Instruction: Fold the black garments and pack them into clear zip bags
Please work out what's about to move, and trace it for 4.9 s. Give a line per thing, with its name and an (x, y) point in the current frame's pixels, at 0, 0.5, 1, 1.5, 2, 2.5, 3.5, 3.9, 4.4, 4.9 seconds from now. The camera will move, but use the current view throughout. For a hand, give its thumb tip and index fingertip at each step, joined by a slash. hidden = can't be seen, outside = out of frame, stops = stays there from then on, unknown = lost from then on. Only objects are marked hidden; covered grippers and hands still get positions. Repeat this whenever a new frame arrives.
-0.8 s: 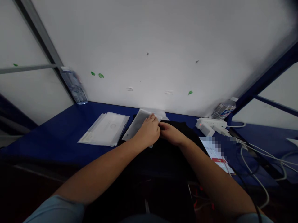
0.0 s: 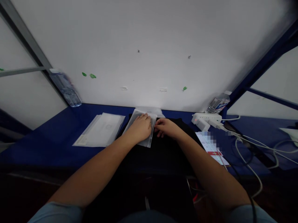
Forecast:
clear frosted zip bag: (141, 127) (138, 124) (137, 125) (137, 124) (135, 124) (139, 126) (137, 128) (140, 129) (141, 135) (143, 137)
small folded black garment: (148, 130) (144, 128) (142, 127) (140, 125) (139, 126) (141, 127) (140, 129) (142, 131) (143, 136) (144, 138)
left hand: (151, 124)/(151, 118) (152, 125)/(153, 117) (158, 135)/(154, 123) (150, 139)/(151, 124) (145, 132)/(150, 122) (145, 131)/(152, 122) (143, 138)/(153, 125) (148, 142)/(159, 127) (158, 113)/(158, 112) (159, 117)/(157, 121)
right hand: (154, 127)/(156, 127) (156, 128)/(150, 122) (157, 123)/(155, 123) (159, 119)/(158, 118) (158, 121)/(156, 118) (152, 128)/(152, 126) (153, 129)/(153, 130) (153, 125)/(154, 130) (155, 127)/(159, 131) (159, 122)/(161, 127)

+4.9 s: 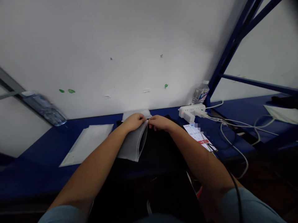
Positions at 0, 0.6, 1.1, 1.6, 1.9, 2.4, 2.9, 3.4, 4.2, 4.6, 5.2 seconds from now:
clear frosted zip bag: (133, 142) (133, 140) (128, 135) (126, 133) (125, 133) (126, 132) (147, 101) (157, 111) (152, 113) stops
small folded black garment: (134, 142) (133, 141) (128, 136) (126, 134) (125, 133) (127, 132) (148, 101) (158, 111) (152, 113) stops
black garment with white logo: (152, 152) (152, 152) (152, 152) (152, 152) (152, 152) (152, 152) (152, 152) (152, 152) (152, 152) (152, 152) (145, 151)
left hand: (146, 119)/(145, 123) (142, 115)/(142, 118) (133, 109)/(134, 111) unknown
right hand: (146, 124)/(149, 128) (141, 125)/(144, 130) (136, 143)/(140, 149) (149, 125)/(152, 129) (150, 127)/(152, 128) (149, 127)/(151, 127) (148, 130)/(150, 127) (148, 130)/(150, 126) (154, 146)/(150, 134) (161, 162)/(154, 145) (186, 150)/(173, 141)

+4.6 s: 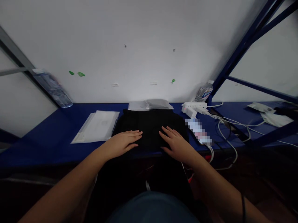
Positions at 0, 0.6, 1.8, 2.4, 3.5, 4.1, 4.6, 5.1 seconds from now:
black garment with white logo: (150, 138) (151, 137) (149, 127) (151, 128) (153, 130) (152, 130) (147, 128) (146, 129)
left hand: (138, 145)/(144, 138) (128, 135)/(135, 131) (130, 112)/(127, 115) (128, 129)/(137, 123) (131, 133)/(139, 125) (130, 132)/(136, 125) stops
right hand: (163, 147)/(158, 133) (187, 139)/(176, 131) (175, 110)/(175, 109) (171, 126)/(165, 123) (185, 132)/(186, 123) (178, 124)/(179, 116) (155, 135)/(145, 130) (148, 131)/(147, 121)

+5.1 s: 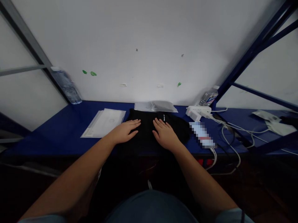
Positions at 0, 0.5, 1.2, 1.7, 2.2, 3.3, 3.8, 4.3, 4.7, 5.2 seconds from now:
black garment with white logo: (151, 128) (154, 128) (154, 129) (155, 125) (141, 129) (148, 128) (156, 124) (156, 124) (154, 121) (154, 122)
clear zip bag with printed mark: (109, 122) (109, 122) (109, 122) (109, 122) (109, 122) (109, 120) (138, 113) (135, 116) stops
left hand: (137, 131)/(143, 123) (136, 127)/(142, 121) (135, 125)/(141, 121) (137, 133)/(141, 129) (133, 125)/(136, 125) (117, 121)/(116, 124) (141, 117)/(140, 121) (143, 126)/(146, 118) (146, 122)/(149, 118) (143, 119)/(146, 116)
right hand: (153, 130)/(152, 121) (169, 125)/(171, 124) (169, 126)/(173, 117) (177, 118)/(183, 107) (143, 130)/(141, 127) (153, 135)/(147, 125) (164, 126)/(163, 117) (165, 130)/(161, 121) (157, 124)/(158, 113) (153, 127)/(151, 122)

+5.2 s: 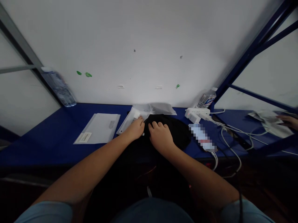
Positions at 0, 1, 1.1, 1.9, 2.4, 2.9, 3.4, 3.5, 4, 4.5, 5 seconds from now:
left hand: (142, 122)/(145, 119) (147, 122)/(147, 122) (146, 121)/(146, 122) (144, 120)/(144, 121) (149, 116)/(151, 114) (145, 123)/(143, 118) (145, 121)/(143, 117) (145, 121)/(143, 117) (147, 121)/(146, 115) (147, 116)/(147, 115) (147, 124)/(144, 115)
right hand: (152, 131)/(150, 125) (156, 119)/(157, 115) (157, 119)/(157, 116) (157, 122)/(151, 119) (158, 121)/(150, 120) (157, 116)/(164, 124) (155, 120)/(156, 115) (157, 118)/(156, 114) (155, 119)/(154, 114) (153, 121)/(149, 119) (155, 117)/(161, 115)

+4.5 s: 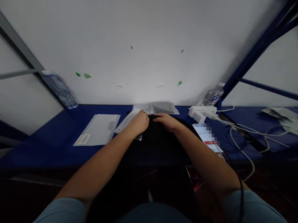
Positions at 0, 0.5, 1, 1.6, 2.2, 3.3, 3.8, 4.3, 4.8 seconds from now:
black garment with white logo: (155, 125) (155, 125) (151, 123) (150, 122) (149, 121) (150, 121) (148, 120) (148, 121) (142, 121)
clear zip bag with printed mark: (131, 121) (132, 120) (131, 119) (132, 117) (133, 117) (129, 116) (133, 114) (134, 117) (131, 121)
left hand: (146, 117)/(147, 115) (147, 124)/(144, 115) (145, 119)/(141, 113) (143, 121)/(140, 115) (140, 121)/(142, 121) (149, 114)/(148, 114) (141, 117)/(140, 112) (143, 122)/(142, 123) (133, 129)/(141, 118)
right hand: (153, 121)/(149, 119) (155, 117)/(161, 115) (152, 121)/(148, 118) (153, 120)/(149, 116) (154, 120)/(149, 117) (153, 119)/(151, 116) (152, 118)/(150, 115) (153, 121)/(150, 114) (149, 127)/(143, 125)

